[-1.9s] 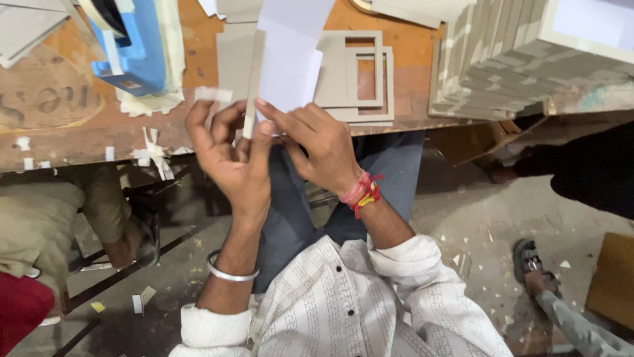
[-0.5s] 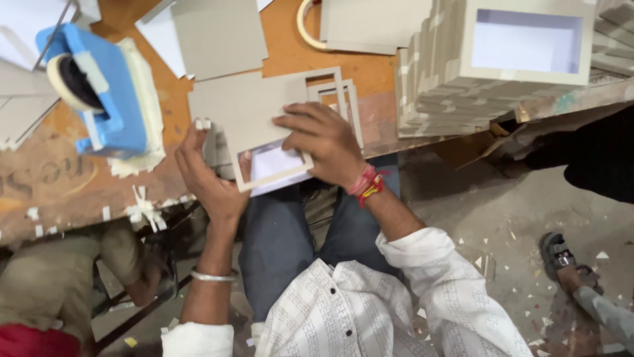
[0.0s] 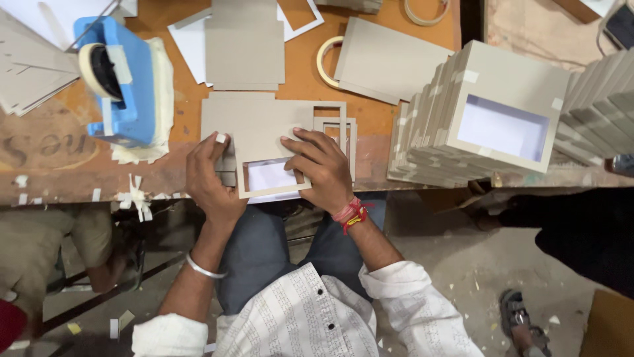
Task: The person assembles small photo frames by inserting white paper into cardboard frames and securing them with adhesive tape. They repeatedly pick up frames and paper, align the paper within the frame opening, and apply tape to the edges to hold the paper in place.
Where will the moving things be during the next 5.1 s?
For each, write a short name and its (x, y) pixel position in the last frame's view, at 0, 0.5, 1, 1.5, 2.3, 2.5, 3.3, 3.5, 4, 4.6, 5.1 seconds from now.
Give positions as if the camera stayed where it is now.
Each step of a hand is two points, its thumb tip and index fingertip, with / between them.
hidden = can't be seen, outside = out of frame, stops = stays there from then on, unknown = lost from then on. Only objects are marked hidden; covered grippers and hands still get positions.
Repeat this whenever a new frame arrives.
grey cardboard frame box with white-lined window: (274, 159) (273, 169) (276, 170) (258, 157) (251, 147) (251, 145) (260, 149) stops
small strip of masking tape: (221, 138) (214, 140) (215, 135) (207, 156) (198, 152) (201, 155) (201, 162) (200, 161) (199, 162) (196, 168) (208, 200)
left hand: (244, 158)/(215, 133) (242, 161)/(208, 139) (245, 170)/(206, 139) (261, 197)/(204, 152) (236, 177)/(186, 150) (233, 178)/(192, 154) (231, 181)/(194, 159) (235, 180)/(192, 158) (237, 179)/(191, 158) (236, 182)/(189, 162) (218, 198)/(211, 196)
right hand: (294, 169)/(292, 167) (303, 176)/(301, 177) (304, 177)/(299, 175) (284, 166)/(279, 164) (279, 191)/(275, 180) (283, 187)/(275, 175) (270, 190)/(273, 181) (271, 186)/(273, 179) (270, 185)/(268, 177) (270, 185)/(270, 182) (274, 182)/(274, 182)

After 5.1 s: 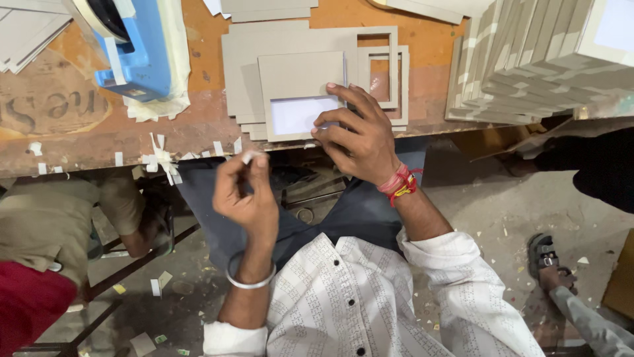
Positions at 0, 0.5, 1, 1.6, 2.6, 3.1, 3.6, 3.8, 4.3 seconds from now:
grey cardboard frame box with white-lined window: (303, 95) (302, 95) (295, 105) (290, 110) (289, 159) (302, 152) (330, 150) (334, 151) (324, 146)
small strip of masking tape: (250, 157) (303, 139) (302, 149) (293, 154) hidden hidden hidden hidden hidden
left hand: (260, 154)/(252, 152) (302, 141)/(304, 155) (302, 155)/(306, 163) (294, 157)/(300, 157) (291, 189)/(288, 179) (276, 175)/(279, 180) (305, 178)/(258, 153) (307, 190)/(266, 156) (289, 169)/(268, 117)
right hand: (321, 137)/(323, 136) (323, 139)/(323, 138) (319, 148)/(320, 145) (318, 147)/(316, 147) (307, 199)/(320, 187) (305, 214)/(319, 205) (321, 201)/(318, 210) (329, 201)/(323, 209) (333, 217)/(323, 226)

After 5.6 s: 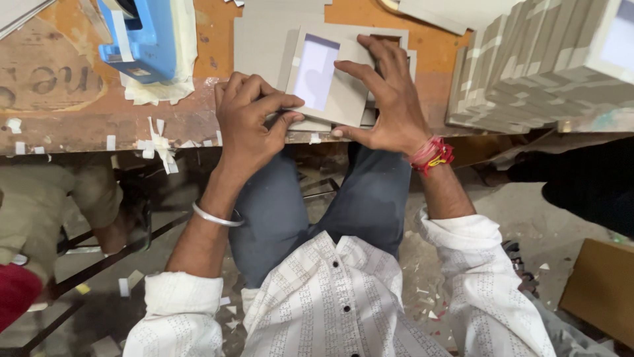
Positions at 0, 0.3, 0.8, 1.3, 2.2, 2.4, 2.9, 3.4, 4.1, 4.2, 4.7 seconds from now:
grey cardboard frame box with white-lined window: (332, 77) (330, 76) (331, 80) (332, 81) (327, 80) (327, 83) (324, 85) (326, 87) (320, 98) (321, 101) (320, 114)
small strip of masking tape: (296, 62) (295, 61) (295, 65) (296, 68) (294, 67) (294, 70) (292, 68) (291, 72) (286, 84) (287, 86) (287, 94)
small strip of masking tape: hidden hidden hidden hidden (91, 15) (85, 31) (73, 68) (281, 114) (281, 123) (279, 130) (267, 144)
small strip of masking tape: hidden hidden hidden hidden hidden hidden (130, 77) (322, 129) (317, 135) (317, 138) (315, 149)
left hand: (302, 117)/(299, 104) (304, 113)/(301, 101) (305, 120)/(301, 107) (306, 123)/(302, 96) (102, 44)/(106, 67) (104, 71)/(102, 88) (127, 77)/(32, 75) (319, 130)/(285, 112) (318, 137)/(285, 125) (315, 142)/(281, 130) (312, 152)/(274, 138)
right hand: (333, 134)/(341, 67) (337, 126)/(342, 71) (331, 129)/(340, 75) (333, 127)/(342, 81) (333, 129)/(342, 81) (333, 128)/(342, 82) (327, 129)/(338, 83) (327, 130)/(337, 85) (333, 143)/(342, 78) (330, 146)/(341, 81) (330, 157)/(351, 86)

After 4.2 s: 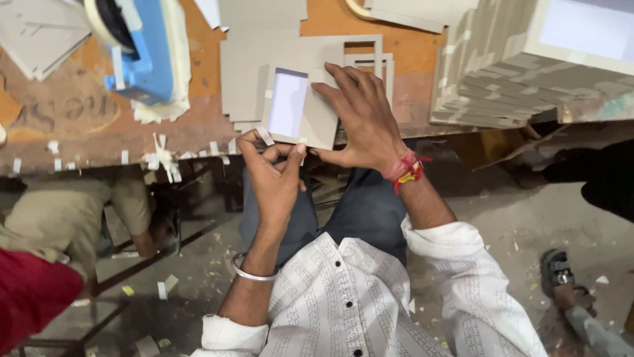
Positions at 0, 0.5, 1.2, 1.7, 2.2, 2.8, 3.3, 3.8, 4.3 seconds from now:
grey cardboard frame box with white-lined window: (302, 106) (302, 118) (314, 186) (293, 136) (283, 94) (302, 97) (303, 98) (303, 107) (304, 112)
small strip of masking tape: (268, 94) (269, 102) hidden hidden (314, 80) hidden hidden hidden hidden
small strip of masking tape: (265, 136) (256, 149) (253, 156) (221, 155) (250, 98) (253, 98) (245, 115) (283, 165) (298, 151)
small strip of masking tape: (302, 142) (302, 152) hidden hidden (259, 69) (295, 62) (301, 64) (299, 73) (301, 78)
left hand: (300, 146)/(268, 135) (300, 155)/(262, 144) (319, 191)/(258, 156) (277, 171)/(221, 150) (286, 134)/(236, 91) (277, 136)/(248, 93) (278, 133)/(240, 103) (280, 161)/(278, 162) (298, 154)/(301, 162)
right hand: (316, 149)/(318, 85) (315, 159)/(325, 90) (336, 247)/(323, 169) (290, 215)/(317, 174) (325, 170)/(340, 157) (308, 146)/(306, 76) (309, 145)/(296, 99) (313, 153)/(296, 109) (315, 152)/(295, 114)

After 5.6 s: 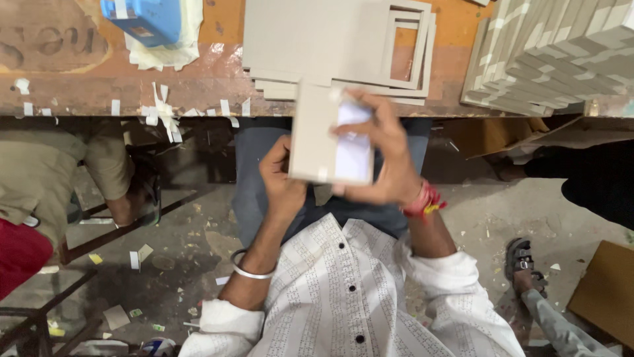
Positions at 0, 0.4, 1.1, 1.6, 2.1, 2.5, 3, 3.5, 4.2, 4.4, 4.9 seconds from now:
grey cardboard frame box with white-lined window: (332, 135) (351, 136) (336, 133) (344, 125) (349, 123) outside outside outside stops
small strip of masking tape: hidden hidden hidden (346, 170) (358, 170) outside outside outside outside outside hidden
small strip of masking tape: (323, 174) (346, 174) (307, 163) (304, 143) (301, 122) hidden hidden hidden hidden hidden hidden
small strip of masking tape: (335, 94) (364, 103) (376, 106) (386, 116) (395, 115) hidden hidden hidden hidden hidden hidden
left hand: (314, 155)/(307, 153) (292, 171)/(301, 176) (300, 160)/(311, 157) (294, 117)/(311, 135) (275, 125)/(306, 139) (332, 150)/(331, 150) (340, 170)/(336, 162) (324, 209)/(317, 196) (308, 214)/(308, 211) (310, 210)/(317, 207) (319, 180)/(317, 178)
right hand: (333, 188)/(336, 132) (345, 191)/(361, 134) (313, 194)/(340, 147) (342, 176)/(363, 154) (359, 171)/(376, 157) outside outside (609, 138)/outside (324, 198)/(315, 190) (327, 178)/(320, 169) (403, 121)/(405, 122)

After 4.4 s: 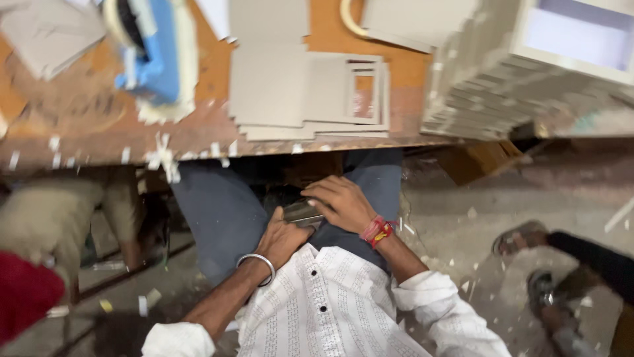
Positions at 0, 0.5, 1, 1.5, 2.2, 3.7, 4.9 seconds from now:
flat grey cardboard blank with window cutout: (305, 85) (305, 85) (313, 92) (298, 111) (338, 187) (343, 212) (297, 107)
left hand: (303, 237)/(311, 234) (305, 205)/(305, 204) (327, 206)/(324, 202) (283, 177)/(282, 165) (298, 196)/(302, 199) (324, 226)/(320, 231) (295, 143)/(291, 144)
right hand: (313, 203)/(306, 194) (373, 147)/(373, 147) (372, 124)/(374, 117) (343, 180)/(346, 176) (386, 185)/(392, 179) (377, 183)/(359, 173) (290, 148)/(297, 120)

